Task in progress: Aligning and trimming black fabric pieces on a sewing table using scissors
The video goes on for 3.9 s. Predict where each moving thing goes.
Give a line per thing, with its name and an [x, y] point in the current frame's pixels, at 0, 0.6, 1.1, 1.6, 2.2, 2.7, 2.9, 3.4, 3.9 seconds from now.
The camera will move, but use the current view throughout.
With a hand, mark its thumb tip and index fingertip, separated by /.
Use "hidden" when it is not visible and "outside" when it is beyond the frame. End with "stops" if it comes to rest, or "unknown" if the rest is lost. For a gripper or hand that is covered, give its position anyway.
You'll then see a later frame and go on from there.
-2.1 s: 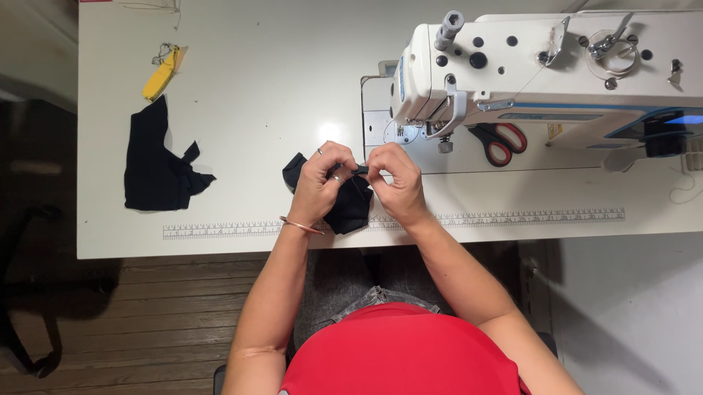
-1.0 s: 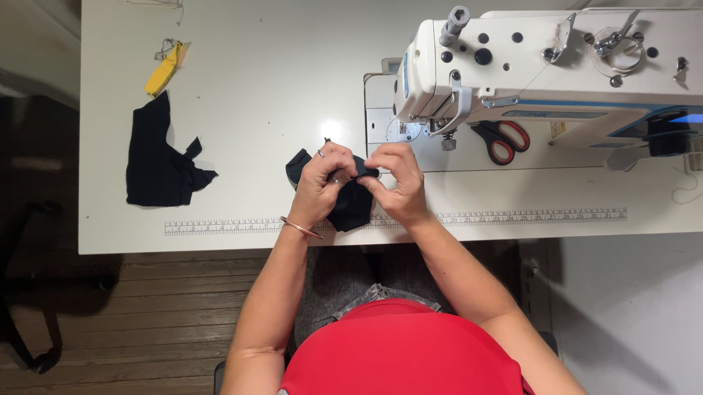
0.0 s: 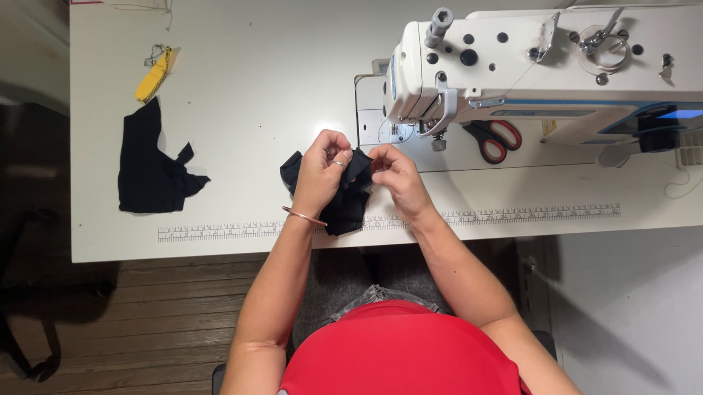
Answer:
black triangular fabric piece: [348, 196] [346, 204] [344, 204] [348, 202] [342, 190] [341, 185] [356, 186] [310, 168] [299, 169]
left hand: [346, 151]/[346, 145] [367, 181]/[363, 155] [367, 176]/[366, 176] [366, 169]/[372, 170] [307, 154]/[316, 142] [324, 181]/[318, 156] [350, 181]/[361, 171] [294, 171]/[298, 160] [275, 178]/[258, 152]
right hand: [372, 174]/[366, 160] [379, 149]/[379, 163] [378, 148]/[380, 166] [378, 179]/[372, 168] [423, 159]/[415, 156] [440, 161]/[434, 158] [386, 190]/[369, 171] [393, 196]/[398, 163] [325, 145]/[329, 113]

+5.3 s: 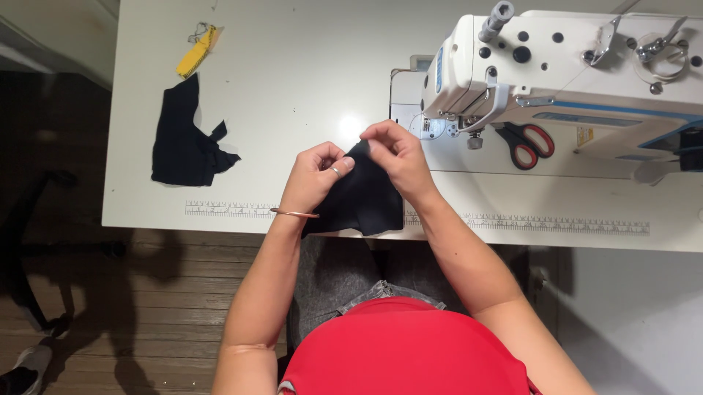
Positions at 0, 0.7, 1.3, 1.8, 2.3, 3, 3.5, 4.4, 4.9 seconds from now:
black triangular fabric piece: [357, 195] [331, 177] [362, 178] [342, 162] [340, 163] [343, 152] [344, 151] [335, 156] [337, 156]
left hand: [349, 162]/[347, 164] [296, 134]/[292, 136] [345, 123]/[350, 109] [388, 189]/[387, 189] [384, 186]/[383, 187] [358, 171]/[359, 170] [359, 173]/[372, 164] [383, 175]/[391, 156] [392, 176]/[389, 171]
right hand: [367, 144]/[363, 133] [389, 202]/[388, 197] [427, 200]/[418, 186] [448, 188]/[449, 186] [431, 201]/[423, 184] [424, 209]/[403, 204] [415, 205]/[409, 202] [401, 170]/[394, 172] [397, 177]/[397, 171]

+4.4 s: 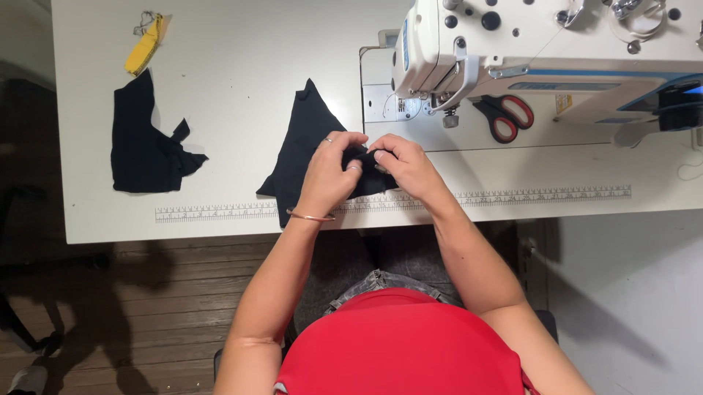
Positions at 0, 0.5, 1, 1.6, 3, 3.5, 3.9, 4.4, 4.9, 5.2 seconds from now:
black triangular fabric piece: [306, 146] [309, 146] [315, 145] [313, 146] [312, 146] [313, 146] [312, 154] [312, 153] [317, 150] [340, 152]
left hand: [359, 162]/[365, 141] [368, 162]/[365, 157] [347, 193]/[354, 188] [349, 191]/[355, 185] [339, 192]/[344, 192] [360, 192]/[347, 194] [372, 188]/[378, 193] [368, 189]/[380, 189] [353, 180]/[380, 169] [277, 184]/[268, 168]
right hand: [378, 155]/[371, 158] [374, 163]/[374, 157] [394, 177]/[388, 182] [387, 185]/[386, 184] [393, 186]/[391, 194] [399, 190]/[391, 196] [405, 188]/[397, 187] [423, 185]/[410, 191] [392, 195]/[366, 185] [385, 231]/[382, 180]

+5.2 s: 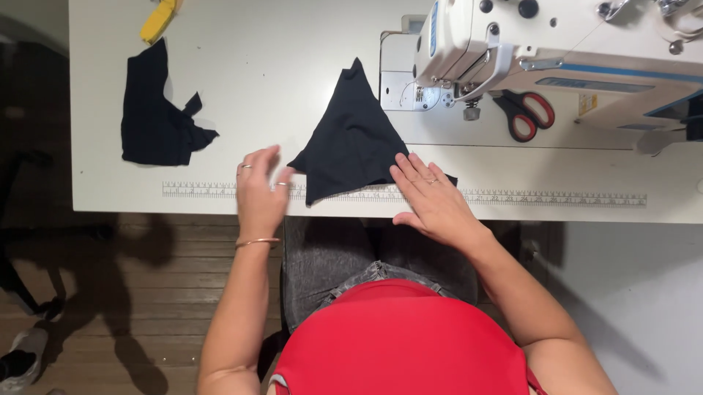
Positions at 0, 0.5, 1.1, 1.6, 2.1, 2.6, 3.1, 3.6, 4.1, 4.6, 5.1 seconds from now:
black triangular fabric piece: [353, 138] [346, 139] [345, 139] [344, 138] [345, 137] [346, 138] [344, 135] [344, 129] [349, 127] stops
left hand: [286, 166]/[279, 150] [305, 161]/[303, 156] [281, 171]/[277, 183] [291, 170]/[279, 154] [259, 180]/[259, 166] [284, 180]/[289, 183] [274, 177]/[287, 183] [319, 102]/[325, 78] [363, 69]/[360, 68] [352, 60]/[350, 60] [347, 60]/[354, 47]
right hand: [391, 222]/[392, 170] [366, 158]/[353, 133] [369, 155]/[356, 128] [369, 155]/[356, 128] [369, 156]/[355, 129] [369, 158]/[353, 131] [356, 176]/[346, 136] [355, 178]/[346, 137] [357, 178]/[348, 134] [363, 198]/[346, 147] [363, 198]/[349, 148]

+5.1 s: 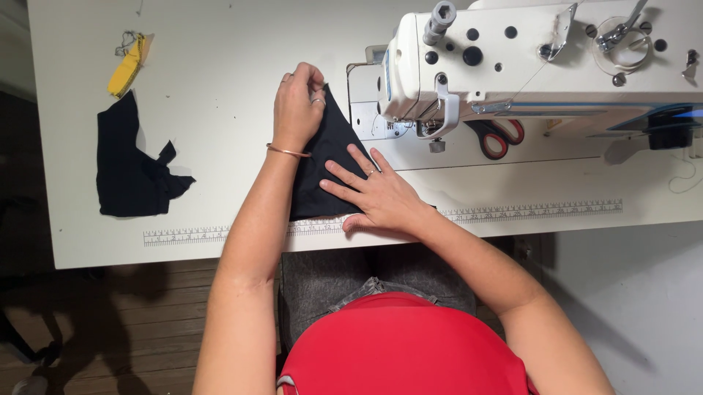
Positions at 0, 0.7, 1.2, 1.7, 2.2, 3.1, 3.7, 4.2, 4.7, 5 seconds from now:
black triangular fabric piece: [321, 157] [322, 173] [345, 169] [345, 167] [328, 173] [317, 173] stops
left hand: [314, 95]/[318, 84] [283, 73]/[278, 65] [335, 168]/[332, 152] [339, 174]/[337, 157] [242, 190]/[252, 173] [285, 212]/[276, 201] [263, 220]/[252, 222] [256, 218]/[256, 219] [256, 220]/[256, 219] [249, 219]/[248, 218]
right hand: [341, 231]/[323, 182] [345, 199]/[337, 157] [333, 92]/[329, 81] [332, 84]/[330, 86] [336, 113]/[320, 93] [302, 190]/[320, 162] [302, 206]/[311, 160] stops

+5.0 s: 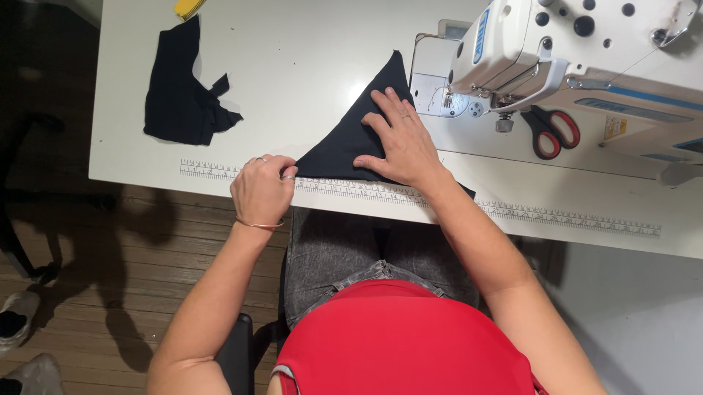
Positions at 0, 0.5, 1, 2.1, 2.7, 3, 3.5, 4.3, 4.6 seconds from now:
black triangular fabric piece: [369, 135] [369, 135] [374, 139] [345, 89] [348, 88] [351, 93] [355, 101] [374, 140] [376, 142]
red and black scissors: [545, 125] [545, 125] [545, 125] [545, 125] [545, 125] [549, 131] [562, 166] [512, 242] [472, 265]
left hand: [292, 169]/[292, 168] [295, 172]/[289, 174] [282, 170]/[274, 169] [338, 173]/[325, 129] [374, 172]/[362, 125] [420, 184]/[420, 141] [422, 197]/[420, 156] [418, 222]/[424, 224] [410, 223]/[419, 226]
right hand: [349, 165]/[366, 122] [348, 180]/[358, 112] [373, 147]/[385, 95] [370, 184]/[388, 131] [472, 171]/[484, 144] [550, 150]/[562, 127] [569, 198]/[569, 183] [505, 267]/[497, 229] [481, 290]/[458, 256]

